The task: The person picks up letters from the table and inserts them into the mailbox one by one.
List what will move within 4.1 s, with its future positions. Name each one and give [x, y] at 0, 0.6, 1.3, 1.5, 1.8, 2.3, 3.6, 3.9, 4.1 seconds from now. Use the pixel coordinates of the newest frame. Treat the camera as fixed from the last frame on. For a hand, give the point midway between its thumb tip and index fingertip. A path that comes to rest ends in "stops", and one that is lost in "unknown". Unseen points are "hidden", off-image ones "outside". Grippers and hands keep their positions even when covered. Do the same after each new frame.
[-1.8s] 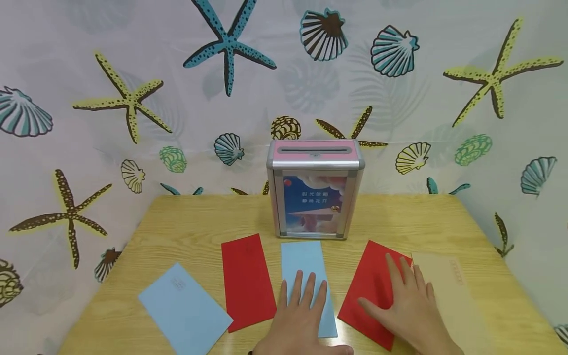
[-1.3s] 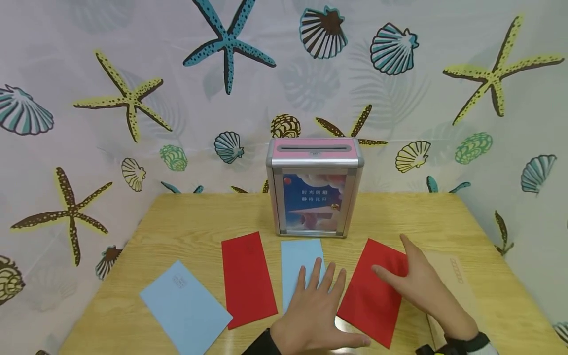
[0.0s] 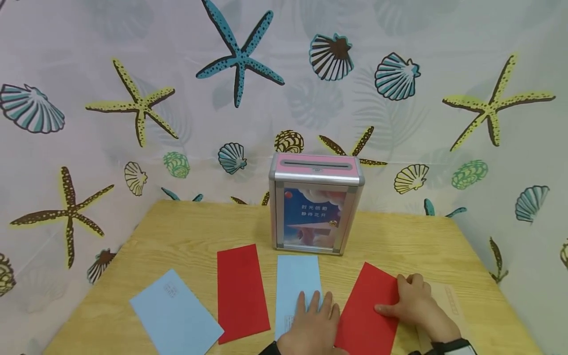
red envelope: [370, 313] [370, 316] [365, 295] [360, 280] [349, 259] [311, 213] [324, 123] [323, 123] [319, 124]
left hand: [343, 323] [344, 329] [344, 305] [337, 279] [326, 266] [293, 222] [304, 132] stops
right hand: [384, 287] [385, 289] [381, 263] [380, 253] [371, 234] [334, 189] [356, 100] [355, 102] [351, 103]

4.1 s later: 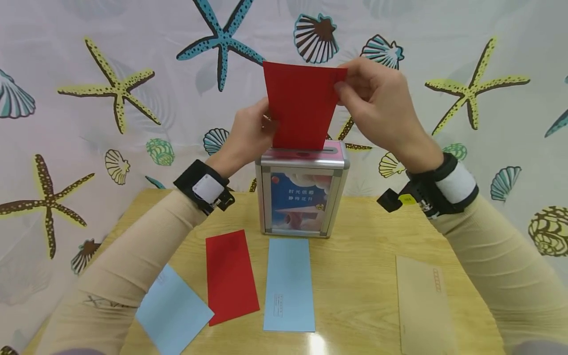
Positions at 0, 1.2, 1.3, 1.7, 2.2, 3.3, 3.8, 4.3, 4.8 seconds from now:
red envelope: [302, 108] [305, 125] [304, 125] [304, 128] [303, 132] hidden hidden hidden hidden
left hand: [285, 116] [286, 107] [286, 108] [287, 117] [288, 117] [291, 139] [296, 152] [308, 208] [313, 253]
right hand: [334, 87] [332, 105] [332, 107] [330, 108] [324, 117] [322, 136] [346, 143] [378, 178] [369, 233]

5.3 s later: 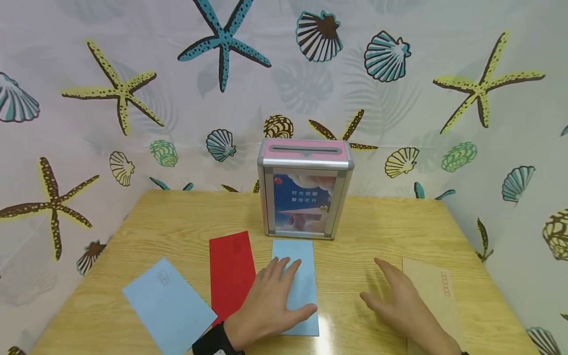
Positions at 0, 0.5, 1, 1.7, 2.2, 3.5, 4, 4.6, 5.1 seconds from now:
light blue envelope: [300, 283] [300, 283] [298, 290] [298, 298] [301, 300] [310, 296] [307, 296] [302, 264] [320, 254]
left hand: [308, 277] [294, 284] [284, 306] [287, 319] [288, 320] [290, 321] [289, 319] [273, 273] [292, 283]
right hand: [364, 270] [331, 282] [319, 253] [317, 254] [319, 257] [318, 263] [315, 257] [316, 236] [323, 228]

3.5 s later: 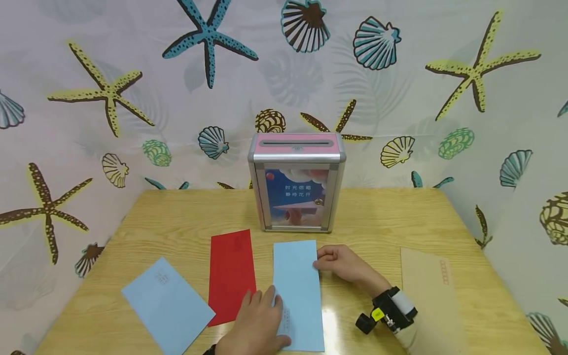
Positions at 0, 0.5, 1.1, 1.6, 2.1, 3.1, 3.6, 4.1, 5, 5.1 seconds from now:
light blue envelope: [297, 293] [295, 293] [284, 263] [294, 252] [289, 249] [285, 211] [293, 166] [283, 141] [289, 138] [288, 139]
left hand: [287, 315] [286, 314] [268, 269] [288, 279] [284, 258] [281, 182] [279, 145] [271, 130] [278, 132] [278, 132]
right hand: [314, 258] [311, 251] [309, 231] [314, 223] [309, 223] [333, 200] [332, 159] [330, 139] [325, 131] [324, 131]

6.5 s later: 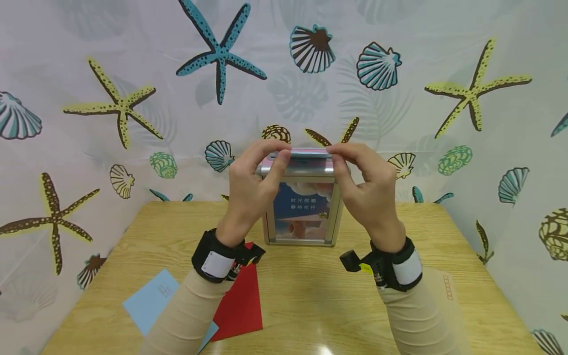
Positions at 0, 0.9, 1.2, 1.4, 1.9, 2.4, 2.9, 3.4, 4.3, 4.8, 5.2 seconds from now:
red envelope: [243, 299] [243, 299] [243, 299] [243, 299] [243, 299] [243, 299] [243, 299] [243, 299] [238, 288] [243, 289] [248, 287]
left hand: [290, 152] [286, 152] [284, 153] [284, 156] [279, 166] [277, 204] [258, 235] [241, 240] [234, 247] [235, 251] [237, 244]
right hand: [332, 154] [325, 154] [326, 154] [325, 157] [326, 158] [308, 200] [296, 252] [283, 287] [263, 325] [266, 322] [269, 313]

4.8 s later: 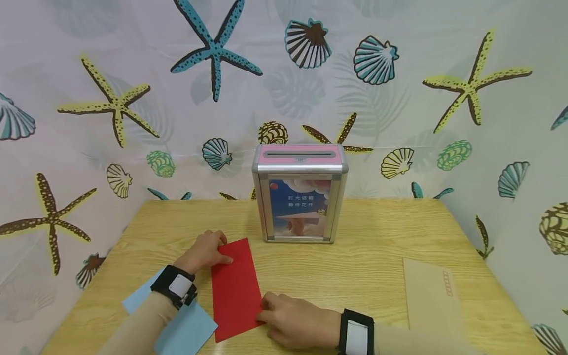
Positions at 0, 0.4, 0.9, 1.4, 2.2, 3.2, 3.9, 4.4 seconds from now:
red envelope: [237, 288] [241, 286] [262, 303] [271, 309] [288, 265] [307, 204] [310, 180] [307, 156]
left hand: [233, 249] [236, 242] [260, 251] [270, 259] [277, 289] [289, 190] [295, 161] [288, 152]
right hand: [265, 320] [267, 311] [275, 263] [287, 265] [311, 220] [358, 206] [335, 166] [333, 153]

